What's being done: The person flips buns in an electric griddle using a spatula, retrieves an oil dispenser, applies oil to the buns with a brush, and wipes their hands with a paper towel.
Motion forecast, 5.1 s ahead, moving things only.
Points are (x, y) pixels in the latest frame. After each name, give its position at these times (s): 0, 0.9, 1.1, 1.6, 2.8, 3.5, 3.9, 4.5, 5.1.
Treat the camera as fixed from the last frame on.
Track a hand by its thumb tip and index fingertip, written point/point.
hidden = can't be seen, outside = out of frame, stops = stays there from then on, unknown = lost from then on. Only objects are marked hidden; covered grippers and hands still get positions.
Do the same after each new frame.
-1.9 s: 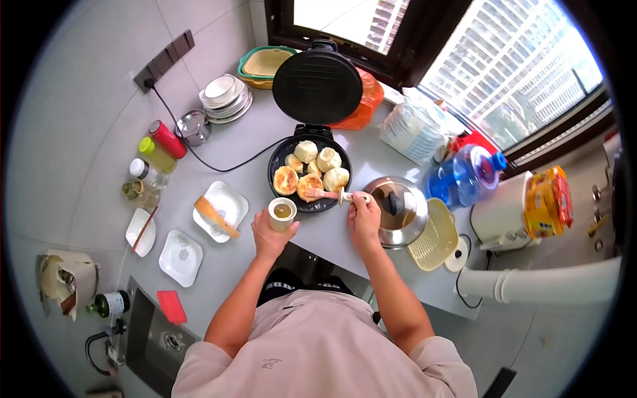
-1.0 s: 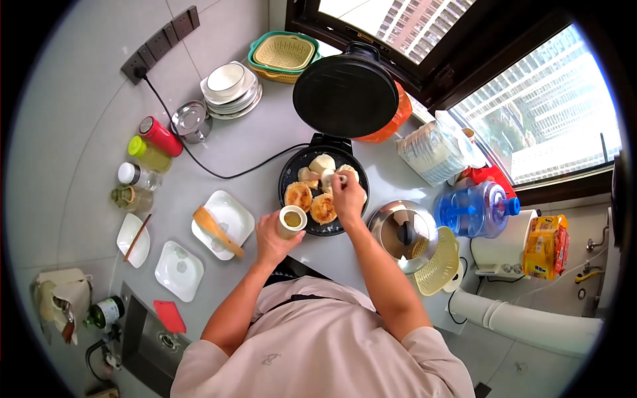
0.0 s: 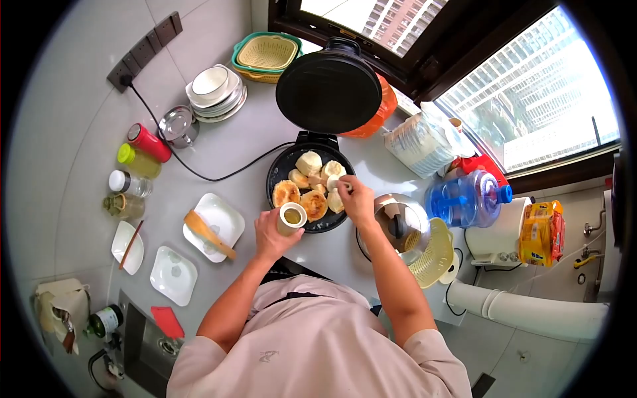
small glass oil jar: (291, 219) (297, 219) (300, 211) (314, 208) (293, 213) (292, 212) (306, 213) (310, 216) (315, 221)
pink oil brush with cream cap: (332, 183) (335, 188) (356, 190) (353, 201) (345, 159) (317, 181) (367, 204) (358, 221) (360, 212)
left hand: (302, 232)/(287, 209) (306, 233)/(292, 209) (306, 224)/(292, 202) (321, 221)/(308, 196) (303, 227)/(288, 202) (302, 225)/(286, 202) (314, 228)/(300, 203) (320, 230)/(304, 205) (325, 236)/(310, 210)
right hand: (342, 182)/(345, 179) (340, 188)/(344, 186) (369, 188)/(370, 186) (371, 196)/(368, 196) (357, 154)/(358, 155) (321, 190)/(322, 190) (372, 207)/(375, 205) (368, 222)/(369, 218) (361, 216)/(363, 214)

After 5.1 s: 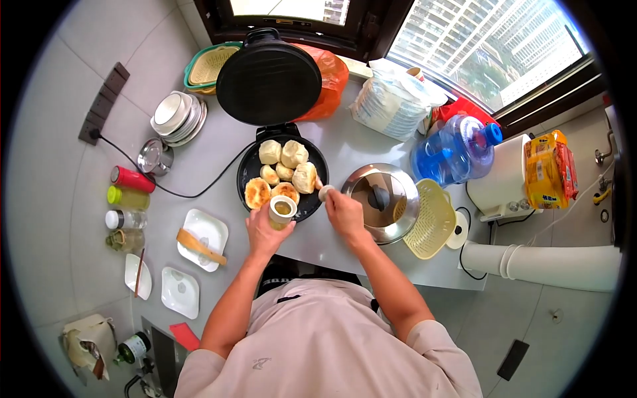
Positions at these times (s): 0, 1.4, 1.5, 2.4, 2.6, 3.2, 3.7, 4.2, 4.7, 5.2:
small glass oil jar: (282, 212) (275, 214) (274, 215) (269, 208) (272, 206) (263, 206) (262, 211) (254, 223) (244, 231) (241, 229)
pink oil brush with cream cap: (325, 192) (324, 172) (323, 164) (275, 203) (282, 196) (322, 155) (311, 147) (286, 179) (248, 189) (245, 176)
left hand: (295, 225)/(273, 202) (289, 226)/(269, 205) (287, 227)/(267, 207) (276, 221)/(258, 200) (281, 218)/(262, 198) (276, 216)/(255, 199) (277, 220)/(255, 205) (268, 232)/(246, 217) (258, 239)/(236, 227) (253, 237)/(230, 224)
right hand: (327, 196)/(329, 194) (334, 168)/(335, 165) (334, 165)/(334, 163) (290, 203)/(282, 198) (299, 196)/(294, 189) (333, 158)/(331, 152) (321, 152)/(318, 145) (295, 178)/(293, 174) (258, 187)/(257, 184) (249, 173)/(252, 172)

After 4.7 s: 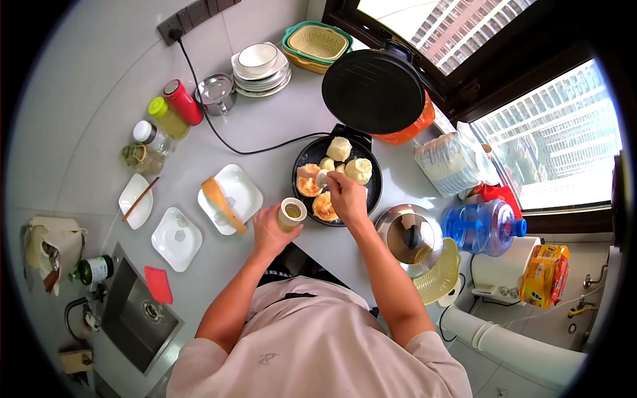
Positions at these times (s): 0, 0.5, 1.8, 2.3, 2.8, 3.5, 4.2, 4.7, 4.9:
small glass oil jar: (291, 214) (287, 210) (316, 221) (257, 269) (165, 360) outside outside hidden hidden
pink oil brush with cream cap: (320, 177) (319, 163) (320, 230) (255, 283) (154, 379) outside hidden hidden hidden
left hand: (300, 226)/(284, 205) (296, 223)/(280, 200) (326, 232)/(319, 205) (277, 256)/(258, 243) (190, 339)/(168, 327) outside outside outside unknown
right hand: (332, 181)/(331, 177) (328, 163)/(329, 163) (339, 227)/(331, 221) (265, 263)/(270, 253) (166, 364)/(159, 362) outside outside unknown

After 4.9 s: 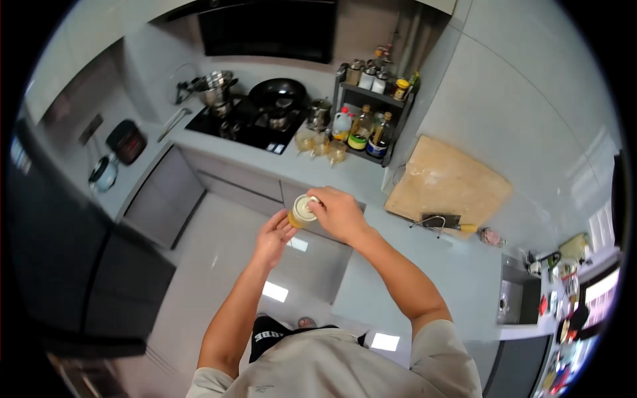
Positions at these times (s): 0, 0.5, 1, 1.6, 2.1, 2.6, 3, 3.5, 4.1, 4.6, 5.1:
small glass oil jar: (302, 212) (337, 93) (384, 47) (384, 66) (378, 57) hidden hidden hidden hidden hidden hidden
pink oil brush with cream cap: (307, 207) (347, 89) (389, 44) (385, 63) (382, 53) hidden hidden hidden hidden hidden hidden
left hand: (287, 230)/(285, 211) (332, 118)/(339, 102) (371, 68)/(373, 55) (373, 70)/(376, 58) (371, 87)/(378, 75) (422, 241)/(438, 239) (471, 366)/(483, 364) outside unknown
right hand: (312, 204)/(310, 193) (361, 90)/(365, 85) (396, 43)/(399, 41) (390, 62)/(391, 59) (390, 75)/(390, 64) (442, 272)/(449, 260) (468, 394)/(474, 389) unknown

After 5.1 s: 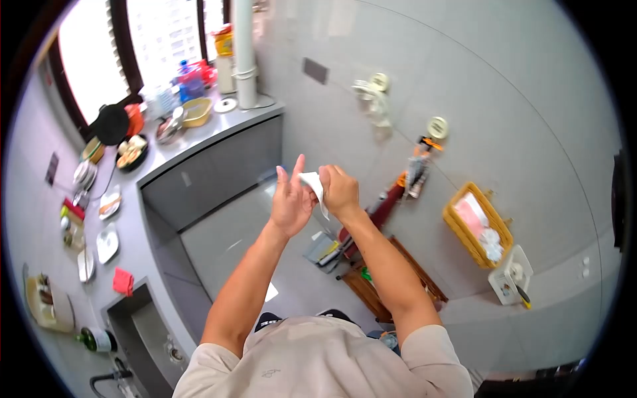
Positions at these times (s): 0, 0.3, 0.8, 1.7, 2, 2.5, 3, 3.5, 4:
white paper towel: (315, 188) (253, 158) (162, 159) (148, 171) (152, 157) stops
steel pot with black-knobbed lid: (170, 126) (170, 126) (170, 126) (170, 126) (170, 126) (170, 126) (168, 122) (160, 123) (154, 120)
left hand: (277, 167)/(305, 158) (177, 177)/(209, 160) (146, 163)/(160, 159) (141, 164)/(144, 164) (147, 160)/(143, 156) (164, 134)/(158, 133) (163, 133)/(160, 131) (157, 129)/(154, 129) (135, 156)/(130, 156)
right hand: (319, 170)/(323, 174) (254, 139)/(244, 149) (158, 144)/(155, 154) (142, 161)/(144, 161) (153, 150)/(155, 147) (185, 109)/(185, 105) (158, 114)/(156, 110) (155, 112)/(153, 109) (141, 123)/(138, 119)

